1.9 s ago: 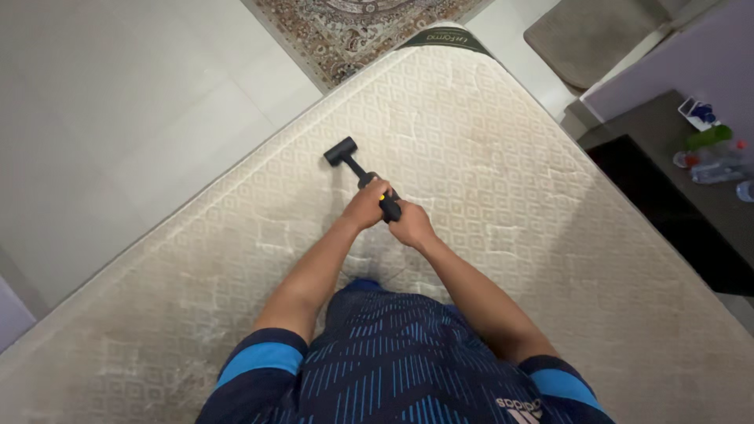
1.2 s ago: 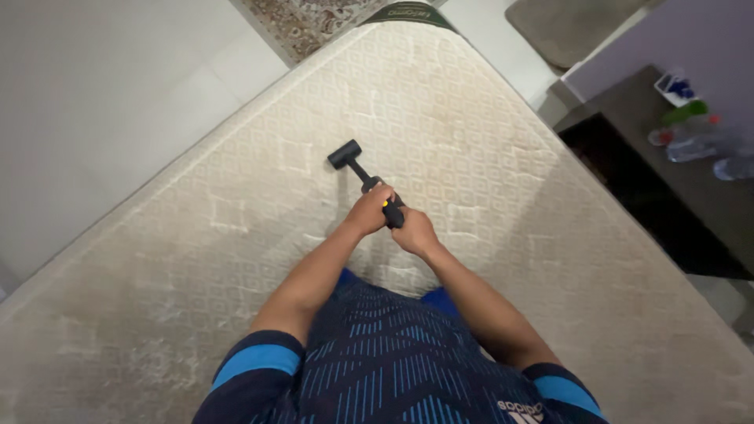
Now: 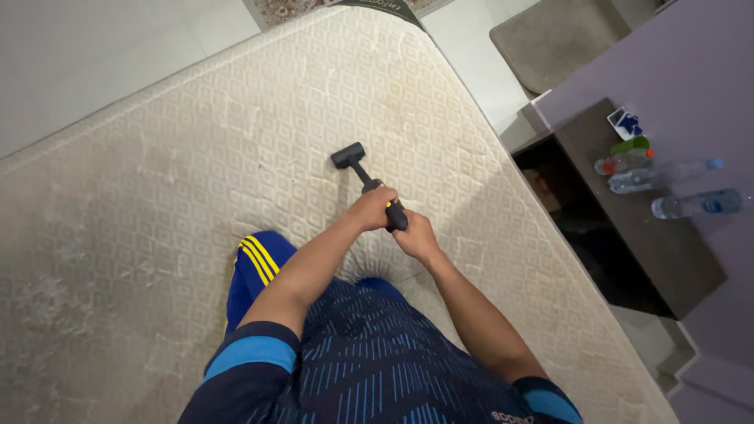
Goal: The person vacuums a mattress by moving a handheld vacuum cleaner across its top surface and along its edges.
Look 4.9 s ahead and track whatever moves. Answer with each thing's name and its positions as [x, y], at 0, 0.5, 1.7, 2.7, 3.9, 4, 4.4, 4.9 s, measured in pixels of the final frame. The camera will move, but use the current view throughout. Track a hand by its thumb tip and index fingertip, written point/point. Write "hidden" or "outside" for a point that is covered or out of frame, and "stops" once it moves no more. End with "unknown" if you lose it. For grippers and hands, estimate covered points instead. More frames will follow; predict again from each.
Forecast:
black handheld vacuum cleaner: [373, 187] [346, 158] [223, 100] [220, 102] [354, 117] [352, 114] [332, 99] [285, 77]
left hand: [393, 217]/[392, 204] [367, 179]/[367, 172] [250, 125]/[249, 116] [255, 129]/[245, 116] [378, 138]/[376, 130] [376, 133]/[374, 128] [353, 118]/[354, 107] [311, 94]/[310, 89]
right hand: [393, 227]/[397, 221] [372, 195]/[372, 189] [252, 136]/[250, 131] [252, 134]/[254, 131] [379, 147]/[383, 143] [380, 144]/[379, 139] [359, 125]/[363, 122] [308, 103]/[312, 101]

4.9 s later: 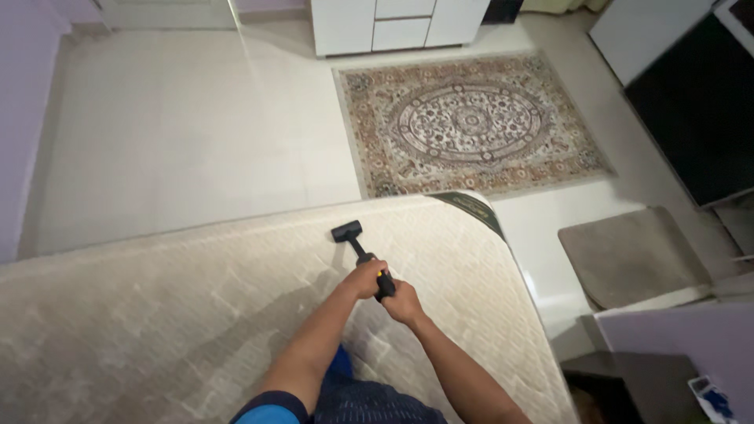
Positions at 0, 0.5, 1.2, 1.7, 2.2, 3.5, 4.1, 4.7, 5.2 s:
black handheld vacuum cleaner: [368, 260] [345, 241] [341, 238] [350, 241] [394, 258] [429, 269] [406, 238] [390, 223] [383, 220]
left hand: [384, 279]/[385, 274] [359, 262]/[363, 255] [355, 261]/[356, 255] [361, 267]/[365, 259] [405, 285]/[406, 275] [444, 289]/[446, 282] [417, 264]/[419, 254] [400, 246]/[400, 238] [392, 246]/[390, 235]
right hand: [381, 294]/[384, 291] [352, 272]/[356, 270] [344, 269]/[351, 269] [358, 274]/[364, 275] [405, 297]/[407, 295] [448, 306]/[447, 302] [419, 273]/[418, 270] [396, 258]/[398, 257] [387, 252]/[390, 251]

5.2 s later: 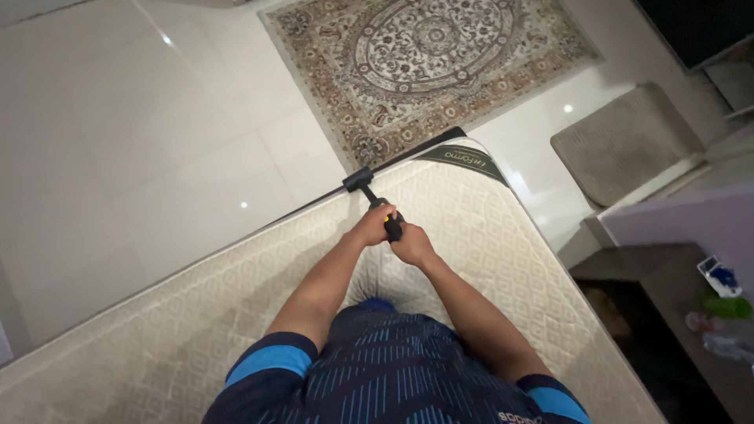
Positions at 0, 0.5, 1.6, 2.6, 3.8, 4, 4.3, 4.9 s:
black handheld vacuum cleaner: [379, 206] [405, 206] [414, 196] [450, 195] [444, 217] [429, 202] [412, 192] [419, 221]
left hand: [397, 231]/[392, 220] [422, 233]/[417, 222] [432, 219]/[428, 210] [467, 219]/[465, 208] [469, 237]/[465, 232] [450, 220]/[450, 214] [431, 209]/[432, 205] [448, 238]/[444, 232]
right hand: [394, 240]/[396, 237] [424, 245]/[425, 240] [438, 230]/[437, 225] [469, 229]/[470, 227] [471, 256]/[468, 251] [450, 235]/[451, 233] [433, 223]/[433, 220] [452, 257]/[447, 249]

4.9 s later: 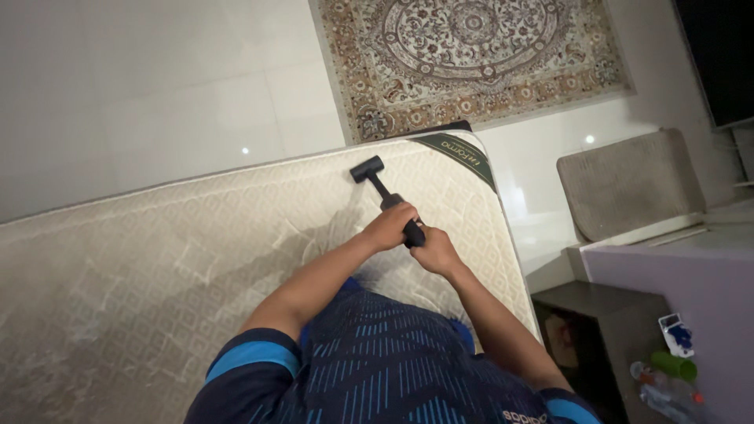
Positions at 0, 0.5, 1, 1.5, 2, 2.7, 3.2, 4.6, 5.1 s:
black handheld vacuum cleaner: [392, 204] [372, 182] [365, 188] [362, 202] [331, 188] [344, 208] [308, 194] [322, 195] [315, 189]
left hand: [416, 228]/[413, 221] [394, 202]/[393, 196] [388, 212]/[388, 203] [389, 222]/[389, 214] [357, 206]/[357, 200] [378, 221]/[377, 217] [339, 206]/[336, 202] [350, 213]/[347, 207] [344, 208]/[341, 202]
right hand: [414, 248]/[412, 240] [392, 217]/[393, 212] [389, 225]/[389, 219] [400, 239]/[398, 229] [362, 224]/[361, 217] [390, 237]/[384, 234] [349, 226]/[349, 219] [349, 230]/[352, 226] [340, 222]/[345, 218]

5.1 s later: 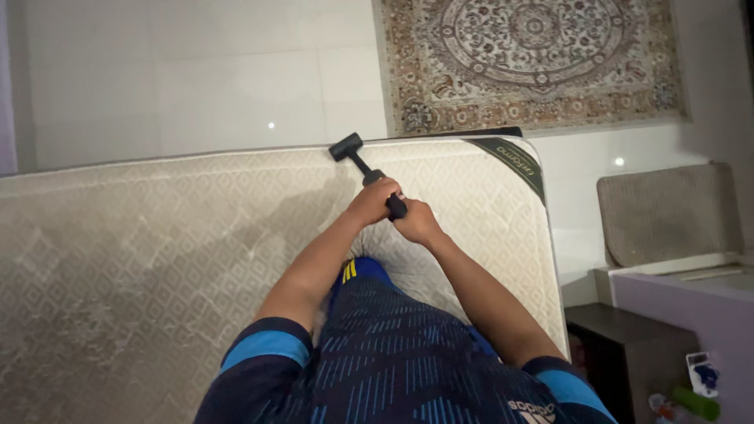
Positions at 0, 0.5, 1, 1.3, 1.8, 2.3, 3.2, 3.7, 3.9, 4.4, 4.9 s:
black handheld vacuum cleaner: [373, 179] [420, 206] [421, 201] [409, 178] [419, 186] [472, 228] [479, 239] [427, 214] [400, 204] [350, 184] [311, 180]
left hand: [399, 202]/[397, 196] [444, 232]/[446, 225] [442, 229]/[443, 222] [430, 201]/[421, 198] [433, 211]/[430, 205] [486, 254]/[484, 247] [501, 265]/[503, 252] [457, 235]/[454, 225] [430, 226]/[428, 216] [378, 208]/[376, 198] [342, 200]/[339, 193]
right hand: [393, 216]/[397, 212] [443, 246]/[445, 243] [437, 240]/[440, 235] [424, 218]/[422, 213] [434, 228]/[432, 221] [486, 273]/[480, 260] [517, 276]/[511, 269] [466, 248]/[460, 242] [440, 238]/[437, 232] [386, 221]/[382, 214] [347, 215]/[346, 207]

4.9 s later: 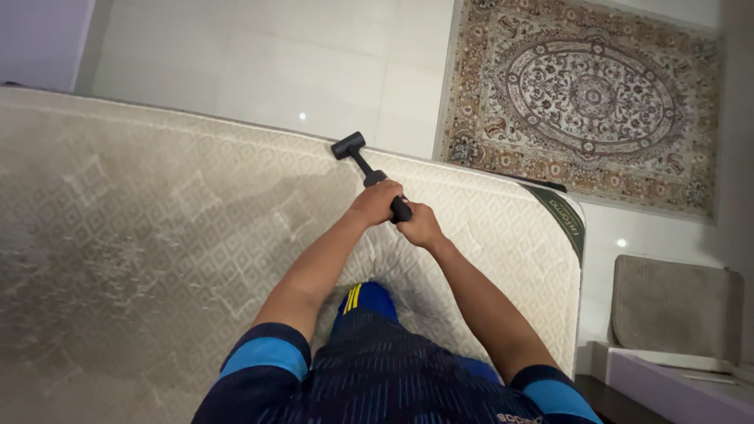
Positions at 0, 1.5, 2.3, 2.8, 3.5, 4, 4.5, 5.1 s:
black handheld vacuum cleaner: [375, 180] [355, 175] [385, 196] [418, 207] [392, 190] [342, 176] [294, 160] [300, 169]
left hand: [399, 207]/[398, 200] [379, 193]/[379, 185] [422, 213]/[413, 211] [451, 227]/[448, 218] [420, 205]/[419, 193] [371, 195]/[370, 180] [321, 181]/[322, 169] [329, 197]/[329, 184]
right hand: [400, 223]/[399, 216] [383, 208]/[384, 201] [424, 233]/[417, 228] [463, 238]/[453, 232] [430, 213]/[427, 207] [380, 203]/[383, 200] [329, 192]/[331, 189] [339, 206]/[337, 201]

